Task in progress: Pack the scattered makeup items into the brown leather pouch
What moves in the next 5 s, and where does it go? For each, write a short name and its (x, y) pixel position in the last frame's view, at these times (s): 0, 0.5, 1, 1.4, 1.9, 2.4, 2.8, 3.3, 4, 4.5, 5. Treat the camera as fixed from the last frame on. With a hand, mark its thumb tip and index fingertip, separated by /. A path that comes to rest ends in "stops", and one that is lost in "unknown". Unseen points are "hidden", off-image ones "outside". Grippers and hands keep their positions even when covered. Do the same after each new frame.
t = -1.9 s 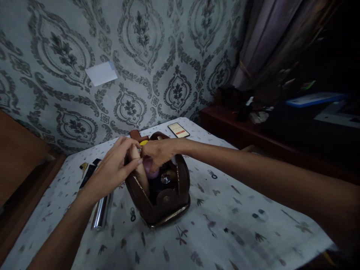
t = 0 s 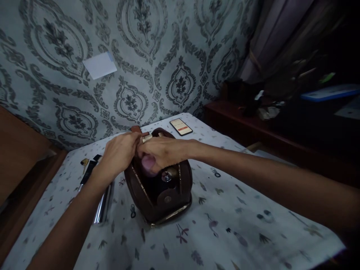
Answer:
round pink jar: (149, 164) (151, 175) (154, 176) (155, 182) (155, 182) (155, 182) (155, 182) (152, 180) (154, 178) stops
peach-beige cosmetic tube: (138, 156) (140, 151) (138, 152) (140, 152) (141, 153) (143, 152) (143, 151) (140, 154) stops
shiny cream-gold tube: (147, 140) (147, 140) (147, 140) (147, 140) (147, 146) (151, 143) (149, 147) stops
left hand: (136, 140)/(141, 139) (136, 139)/(140, 136) (124, 138)/(129, 136) (129, 143)/(135, 141) (132, 140)/(136, 144) (132, 140)/(140, 137) (134, 139)/(141, 134) (130, 142)/(129, 147) (133, 141)/(131, 145) (134, 139)/(136, 140) (132, 140)/(135, 140)
right hand: (152, 167)/(143, 160) (155, 187)/(149, 172) (145, 163)/(153, 168) (149, 170)/(156, 173) (150, 170)/(152, 172) (150, 170)/(149, 171) (146, 172)/(149, 172) (155, 190)/(157, 180) (155, 195)/(154, 176) (155, 188)/(151, 172) (147, 169)/(149, 168)

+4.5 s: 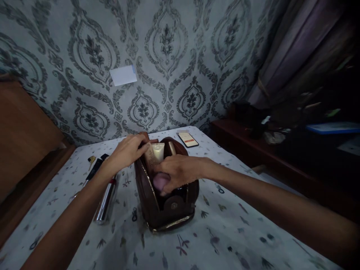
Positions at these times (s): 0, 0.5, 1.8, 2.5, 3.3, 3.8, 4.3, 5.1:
pale pink tube with silver cap: (88, 186) (88, 186) (88, 186) (89, 183) (82, 201) (92, 218) (112, 254) (86, 243)
left hand: (148, 144)/(148, 145) (146, 144)/(147, 144) (111, 201)/(107, 190) (84, 195)/(85, 187) (62, 210)/(70, 205) unknown
right hand: (163, 192)/(159, 177) (158, 173)/(158, 172) outside outside outside/(118, 261) unknown

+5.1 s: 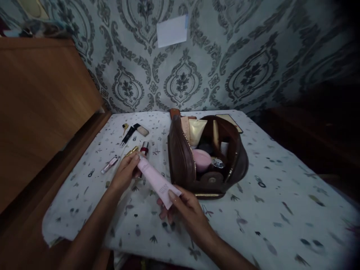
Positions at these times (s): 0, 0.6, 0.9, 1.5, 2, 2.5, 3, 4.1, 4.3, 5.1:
pale pink tube with silver cap: (158, 182) (155, 182) (159, 181) (180, 182) (266, 150) (310, 130) (291, 131) (278, 126) (337, 139) outside
peach-beige cosmetic tube: (185, 127) (185, 127) (185, 127) (185, 127) (185, 127) (185, 127) (185, 127) (193, 140) (186, 141) (183, 142)
left hand: (141, 154)/(145, 160) (142, 150)/(147, 156) (141, 149)/(148, 151) (147, 155)/(155, 144) (200, 142)/(203, 129) (214, 162)/(214, 154) (211, 162)/(210, 164) (203, 121)/(204, 122) (197, 122)/(199, 123) (193, 123)/(189, 127)
right hand: (168, 192)/(158, 193) (169, 192)/(158, 195) (185, 188)/(162, 190) (203, 216)/(195, 188) outside/(325, 150) outside (331, 127)/(336, 117) (318, 117)/(316, 109) outside outside

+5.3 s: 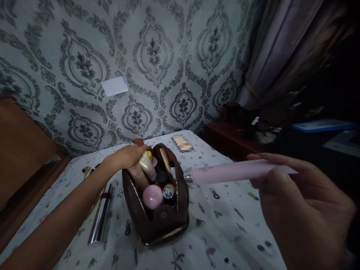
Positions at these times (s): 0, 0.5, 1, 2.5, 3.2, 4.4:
round pink jar: (152, 197) (152, 197) (152, 197) (159, 201) (158, 199) (157, 198)
pale pink tube with silver cap: (237, 172) (236, 171) (223, 166) (153, 160) (136, 169) (144, 171)
peach-beige cosmetic tube: (139, 177) (140, 180) (139, 178) (132, 167) stops
shiny cream-gold tube: (148, 167) (147, 171) (146, 170) (141, 163) stops
left hand: (137, 155)/(148, 149) (137, 160)/(141, 161) (144, 152)/(151, 152) (153, 217)/(159, 205) (153, 212)/(159, 202) (155, 215)/(158, 200)
right hand: (258, 165)/(257, 157) (255, 164)/(255, 156) (246, 155)/(244, 149) (153, 155)/(151, 142) (132, 177)/(124, 154) (135, 160)/(132, 158)

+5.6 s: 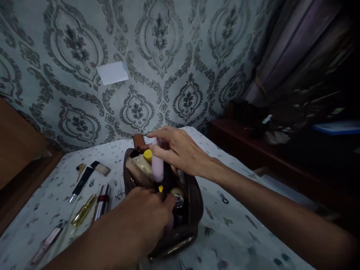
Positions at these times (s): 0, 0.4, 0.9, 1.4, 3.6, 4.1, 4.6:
round pink jar: (168, 221) (165, 218) (162, 215) (158, 213) (159, 178) (159, 172) (160, 167)
pale pink tube with silver cap: (157, 163) (160, 156) (158, 159) (164, 154) (176, 159) (173, 162) (170, 168)
left hand: (161, 221)/(167, 220) (158, 221)/(168, 216) (159, 224)/(164, 228) (157, 203)/(158, 202) (159, 183)/(157, 177) unknown
right hand: (152, 145)/(146, 142) (156, 138)/(151, 133) (155, 140)/(150, 138) (165, 135)/(159, 132) (178, 136)/(171, 132) (174, 143)/(166, 138) (167, 151)/(162, 150)

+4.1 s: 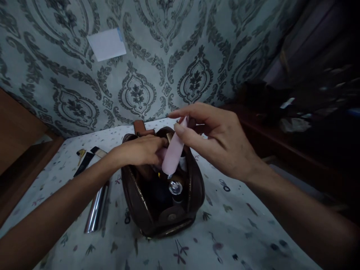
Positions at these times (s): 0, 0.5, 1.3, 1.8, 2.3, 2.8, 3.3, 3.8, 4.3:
pale pink tube with silver cap: (174, 149) (171, 155) (160, 167) (149, 189) (143, 188) (138, 178) (140, 175) (142, 182) (143, 189)
right hand: (176, 127)/(167, 121) (168, 136)/(161, 135) (155, 145)/(148, 143) (133, 181)/(135, 174) (136, 184)/(126, 171) (142, 185)/(135, 182) (139, 180)/(132, 177) (146, 176)/(132, 168) (168, 190)/(173, 194)

